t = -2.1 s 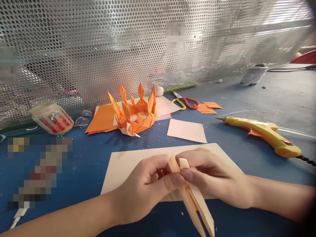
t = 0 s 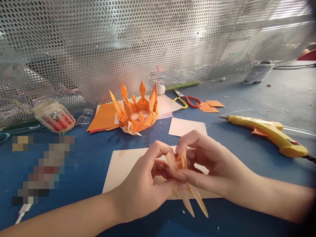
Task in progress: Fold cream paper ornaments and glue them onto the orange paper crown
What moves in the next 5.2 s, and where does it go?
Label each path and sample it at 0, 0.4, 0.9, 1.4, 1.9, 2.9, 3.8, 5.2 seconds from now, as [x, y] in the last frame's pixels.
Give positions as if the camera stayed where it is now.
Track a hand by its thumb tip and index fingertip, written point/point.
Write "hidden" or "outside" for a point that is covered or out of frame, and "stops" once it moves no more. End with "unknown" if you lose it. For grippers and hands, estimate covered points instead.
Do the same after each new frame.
folded cream paper ornament: [184, 176] [180, 162] [176, 158] [176, 162] [176, 164] [166, 153] [168, 165] [177, 170]
left hand: [197, 185]/[172, 167] [178, 163]/[173, 163] [160, 164]/[174, 170] [167, 160]/[172, 160] [166, 156]/[169, 154] [164, 144]/[148, 138] [178, 160]/[170, 154] [194, 181]/[175, 148]
right hand: [174, 172]/[181, 161] [184, 153]/[186, 150] [187, 162]/[184, 160] [187, 164]/[181, 173] [194, 164]/[181, 176] [183, 162]/[159, 158] [172, 164]/[178, 175] [177, 171]/[196, 183]

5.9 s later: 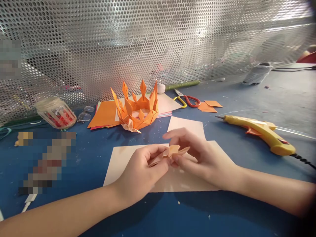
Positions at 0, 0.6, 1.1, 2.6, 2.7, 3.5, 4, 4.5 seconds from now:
folded cream paper ornament: [172, 152] [177, 156] [170, 159] [170, 156] [168, 156] [171, 148] [177, 160] [176, 162]
left hand: [180, 162]/[178, 162] [194, 165]/[176, 169] [191, 165]/[179, 171] [181, 157]/[170, 173] [177, 155]/[169, 172] [171, 147]/[168, 154] [183, 159]/[176, 157] [186, 159]/[184, 165]
right hand: [170, 158]/[165, 145] [170, 161]/[173, 162] [172, 155]/[180, 161] [170, 151]/[178, 156] [167, 154]/[175, 158] [171, 145]/[174, 153] [176, 155]/[173, 164] [172, 162]/[177, 160]

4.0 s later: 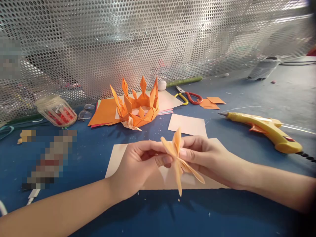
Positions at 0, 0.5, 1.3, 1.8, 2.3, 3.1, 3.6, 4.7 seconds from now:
folded cream paper ornament: [177, 158] [176, 160] [162, 150] [165, 150] [167, 150] [168, 153] stops
yellow hot glue gun: [263, 126] [263, 126] [217, 105] [205, 99] [225, 121] [221, 131] [224, 126] hidden
left hand: [183, 157]/[176, 155] [186, 157]/[184, 163] [171, 145]/[159, 153] [174, 147]/[159, 145] [175, 147]/[166, 146] [176, 146]/[165, 144] [179, 148]/[167, 144] [178, 149]/[168, 144]
right hand: [175, 153]/[173, 161] [172, 160]/[177, 157] unknown

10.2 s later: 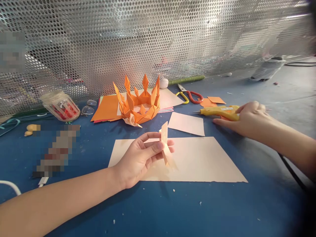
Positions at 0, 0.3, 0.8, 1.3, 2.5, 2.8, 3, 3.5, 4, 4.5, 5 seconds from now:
folded cream paper ornament: [165, 144] [167, 144] [166, 145] [165, 147] [174, 158] stops
left hand: [171, 141]/[161, 140] [173, 141]/[162, 140] [172, 141]/[163, 142] [171, 144]/[161, 147] [175, 151]/[173, 152] [176, 153]/[172, 153] [176, 154]/[169, 155] [179, 159]/[172, 146] [176, 159]/[174, 151] [176, 158]/[180, 159] [174, 157]/[178, 157]

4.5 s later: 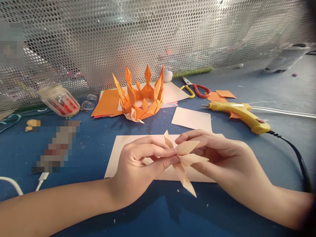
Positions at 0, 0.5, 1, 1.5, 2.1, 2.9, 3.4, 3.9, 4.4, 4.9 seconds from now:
folded cream paper ornament: [182, 158] [181, 157] [179, 155] [178, 157] [182, 159] [180, 159] [179, 161] [178, 162] [175, 166] [173, 166]
left hand: [182, 158]/[188, 161] [180, 157]/[185, 157] [177, 156]/[183, 158] [179, 158]/[177, 164] [177, 159]/[179, 168] [176, 155]/[176, 163] [173, 156]/[173, 162] [173, 160]/[179, 152] [190, 168]/[185, 166] [182, 161]/[183, 171]
right hand: [179, 158]/[180, 156] [179, 159]/[176, 155] [180, 150]/[178, 152] [182, 148]/[183, 153] [186, 153]/[187, 160] [185, 156]/[184, 162] [185, 158]/[184, 166] [186, 157]/[183, 168] [187, 159]/[184, 169] [181, 170]/[178, 167]

